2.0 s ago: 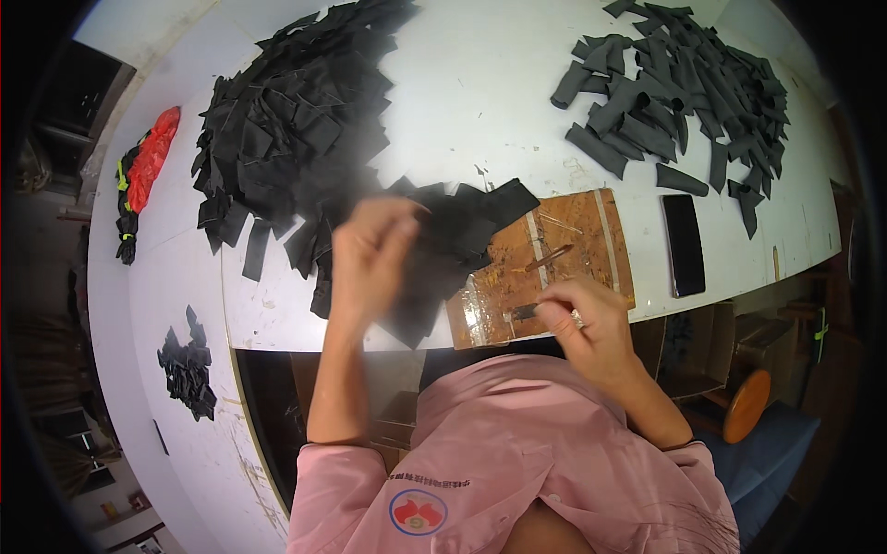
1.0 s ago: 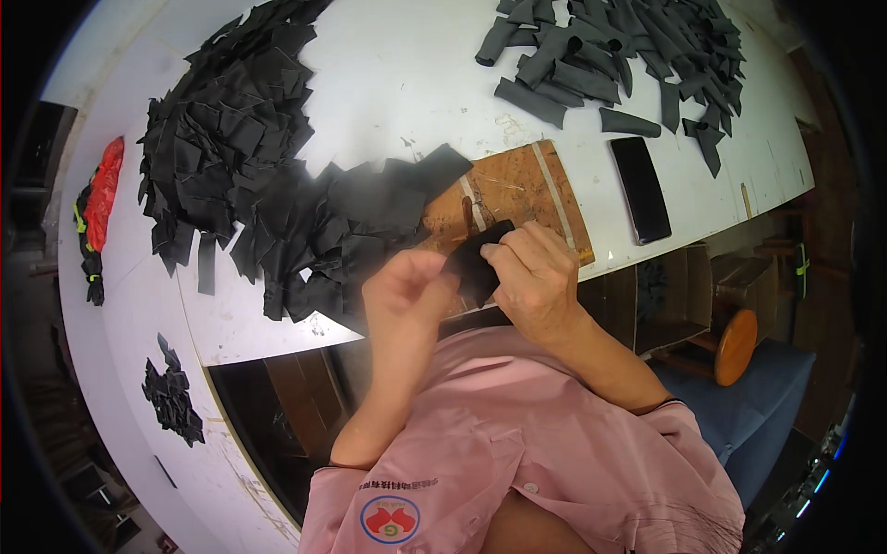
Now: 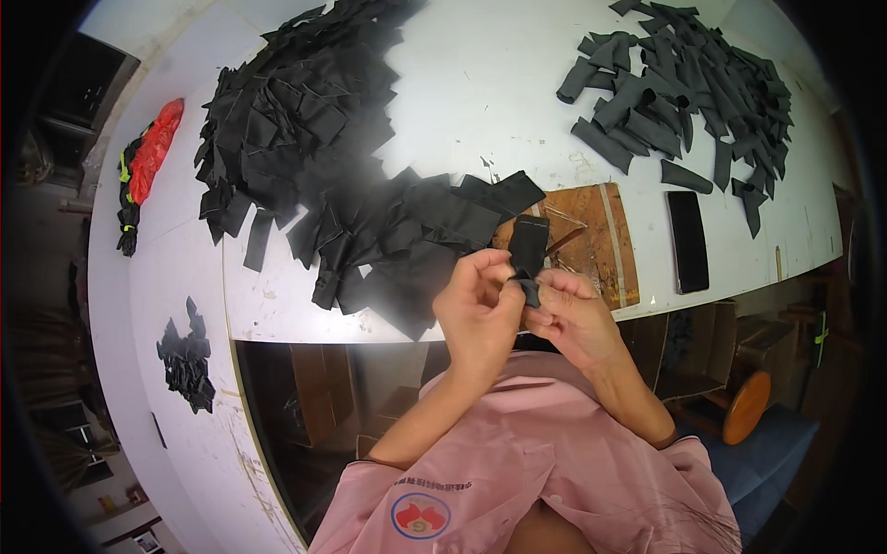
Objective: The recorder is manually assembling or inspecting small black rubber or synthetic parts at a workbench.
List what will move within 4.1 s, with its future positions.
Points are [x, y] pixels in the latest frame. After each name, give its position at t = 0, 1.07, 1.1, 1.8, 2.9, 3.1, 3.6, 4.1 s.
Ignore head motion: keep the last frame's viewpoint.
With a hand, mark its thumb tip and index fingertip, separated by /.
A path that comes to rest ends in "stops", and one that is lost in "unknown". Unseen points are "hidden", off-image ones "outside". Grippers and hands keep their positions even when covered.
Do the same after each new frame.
small black fabric sleeve: [527, 256] [565, 290] [570, 286] [503, 227] [525, 254] [535, 247] [520, 243] [558, 251]
left hand: [511, 285]/[508, 262] [547, 284]/[524, 254] [542, 275]/[518, 239] [486, 219]/[518, 185] [506, 249]/[507, 213] [533, 243]/[525, 201] [530, 246]/[518, 241] [585, 259]/[581, 247]
right hand: [539, 292]/[541, 302] [589, 275]/[598, 276] [593, 266]/[601, 268] [537, 213]/[537, 233] [537, 227]/[537, 247] [553, 223]/[548, 239] [532, 265]/[553, 255] [542, 267]/[553, 262]

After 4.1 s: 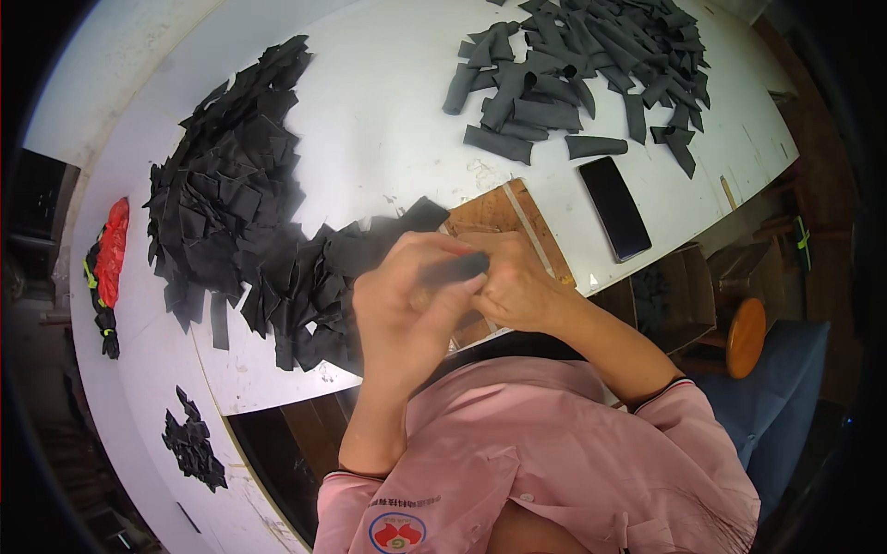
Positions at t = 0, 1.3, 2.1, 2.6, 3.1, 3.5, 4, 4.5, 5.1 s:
bunch of black fabric pieces: hidden hidden [256, 235] [244, 231] [221, 227] [356, 207] [384, 235] [376, 238] [376, 238]
handful of black fabric pieces: hidden hidden hidden hidden hidden hidden hidden [289, 294] [299, 270]
left hand: [471, 273]/[464, 262] [451, 547]/outside [281, 253]/[253, 267] [264, 248]/[255, 244] [196, 216]/[189, 212] [339, 205]/[336, 204] [372, 214]/[344, 212] [282, 271]/[263, 280] [297, 268]/[281, 262]
right hand: [446, 288]/[460, 278] [494, 170]/[482, 197] [499, 230]/[506, 234] stops

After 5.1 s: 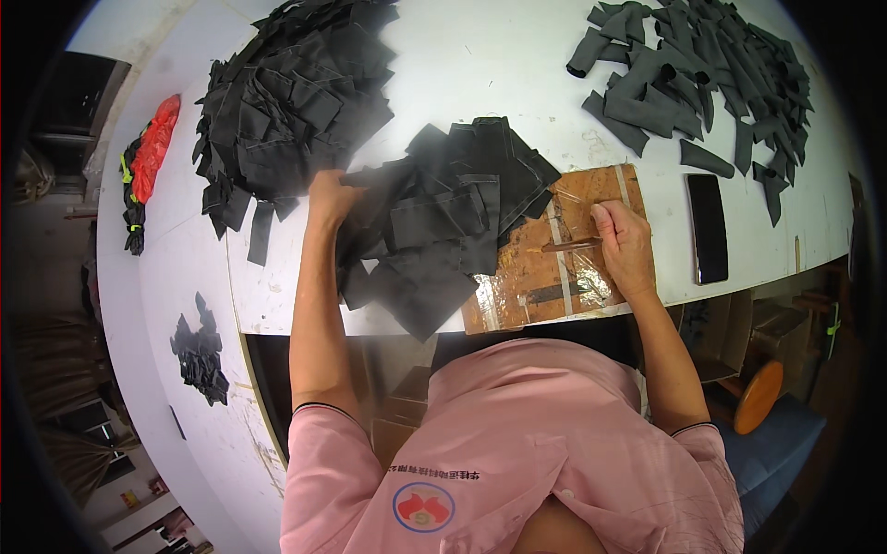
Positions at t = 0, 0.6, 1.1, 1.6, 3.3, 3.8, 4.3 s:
handful of black fabric pieces: [363, 194] [425, 179] [469, 179] [469, 179] hidden hidden hidden
small bunch of black fabric pieces: hidden hidden hidden [275, 169] [270, 205] [462, 178] [467, 176]
left hand: [363, 191]/[345, 181] [403, 154]/[396, 149] [509, 232]/[487, 198] [326, 175]/[324, 176] [271, 209]/[264, 197] [446, 208]/[458, 164] [368, 214]/[370, 170]

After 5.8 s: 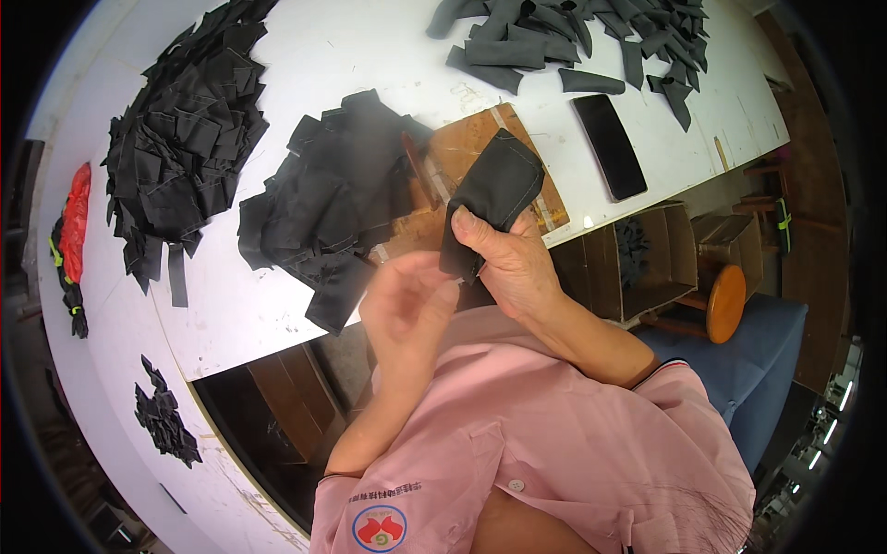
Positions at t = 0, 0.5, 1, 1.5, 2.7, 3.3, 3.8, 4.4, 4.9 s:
small black fabric sleeve: [492, 197] [496, 193] [487, 195] [479, 186] [465, 221] [424, 233] [428, 228] [447, 245] [344, 197]
left hand: [453, 284]/[435, 254] [449, 270]/[442, 258] [422, 258]/[427, 250] [427, 257]/[426, 247] [412, 260]/[406, 258] [407, 260]/[398, 247] [408, 256]/[403, 233] [443, 252]/[432, 228] [295, 184]/[323, 126]
right hand: [464, 208]/[462, 215] [465, 204]/[463, 214] [448, 218]/[448, 216] [451, 199]/[441, 200] [509, 274]/[557, 283] [449, 248]/[443, 232] [436, 247]/[443, 259] [454, 223]/[462, 221] [375, 118]/[407, 161]

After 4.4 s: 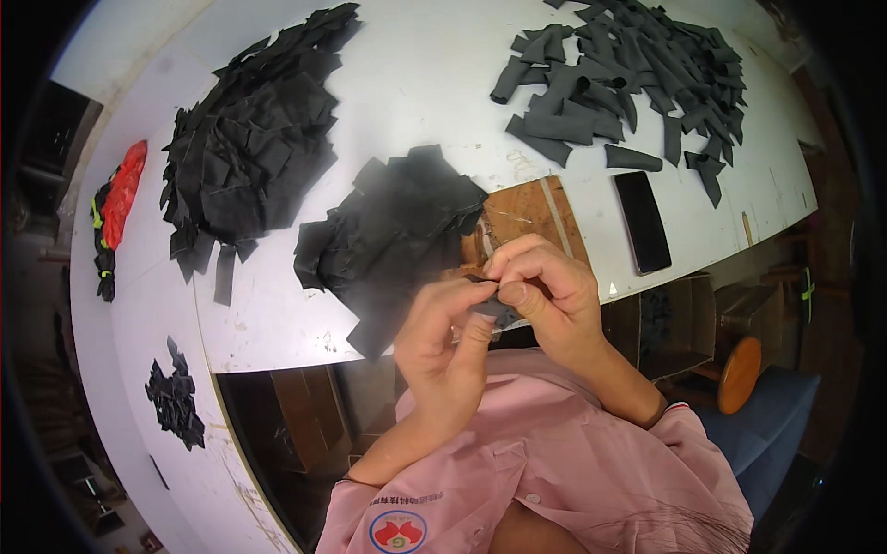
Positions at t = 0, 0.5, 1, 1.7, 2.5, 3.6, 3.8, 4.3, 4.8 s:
small black fabric sleeve: [492, 305] [426, 262] [477, 265] [445, 248] [446, 251] hidden hidden hidden hidden
small black fabric sleeve: hidden hidden hidden hidden hidden [442, 334] [452, 312] [492, 341] [490, 267]
left hand: [488, 309]/[482, 289] [389, 245]/[415, 200] [485, 266]/[460, 222] [432, 256]/[432, 250] [395, 244]/[412, 238] [421, 364]/[412, 365] [450, 357]/[440, 355] [450, 317]/[456, 310] [485, 308]/[483, 304]
right hand: [501, 288]/[507, 287] [462, 209]/[476, 240] [469, 231]/[480, 251] [471, 271]/[497, 255] [465, 274]/[498, 259] [454, 339]/[449, 313] [475, 307]/[479, 314] [498, 325]/[501, 318] [494, 307]/[499, 292]

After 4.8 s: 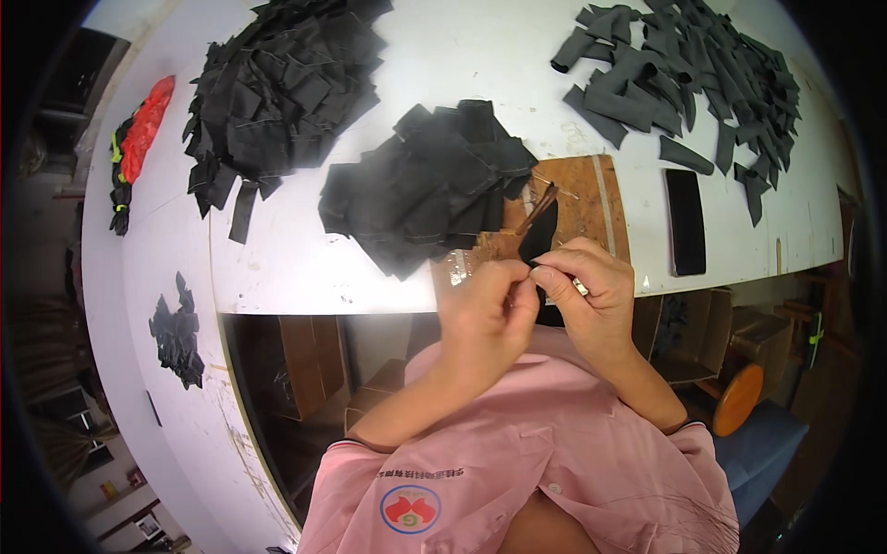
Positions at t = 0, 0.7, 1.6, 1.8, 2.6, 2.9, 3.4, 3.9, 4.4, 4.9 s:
small black fabric sleeve: [538, 238] [541, 243] [526, 257] [521, 266] [538, 282] [546, 255] [506, 209] [515, 218] stops
left hand: [525, 281]/[524, 276] [497, 262]/[503, 242] [503, 262]/[500, 228] [495, 261]/[496, 245] [531, 301]/[523, 250] [525, 247]/[510, 223] [469, 197]/[503, 163] [484, 211]/[498, 167] [519, 216]/[498, 169] [512, 220]/[507, 190]
right hand: [535, 281]/[544, 266] [545, 271]/[536, 272] [542, 259]/[550, 255] [535, 261]/[541, 260] [557, 267]/[560, 266] [578, 225]/[593, 225] [532, 174]/[537, 209] [526, 183]/[531, 208] [534, 188]/[534, 212] [523, 240]/[549, 228]

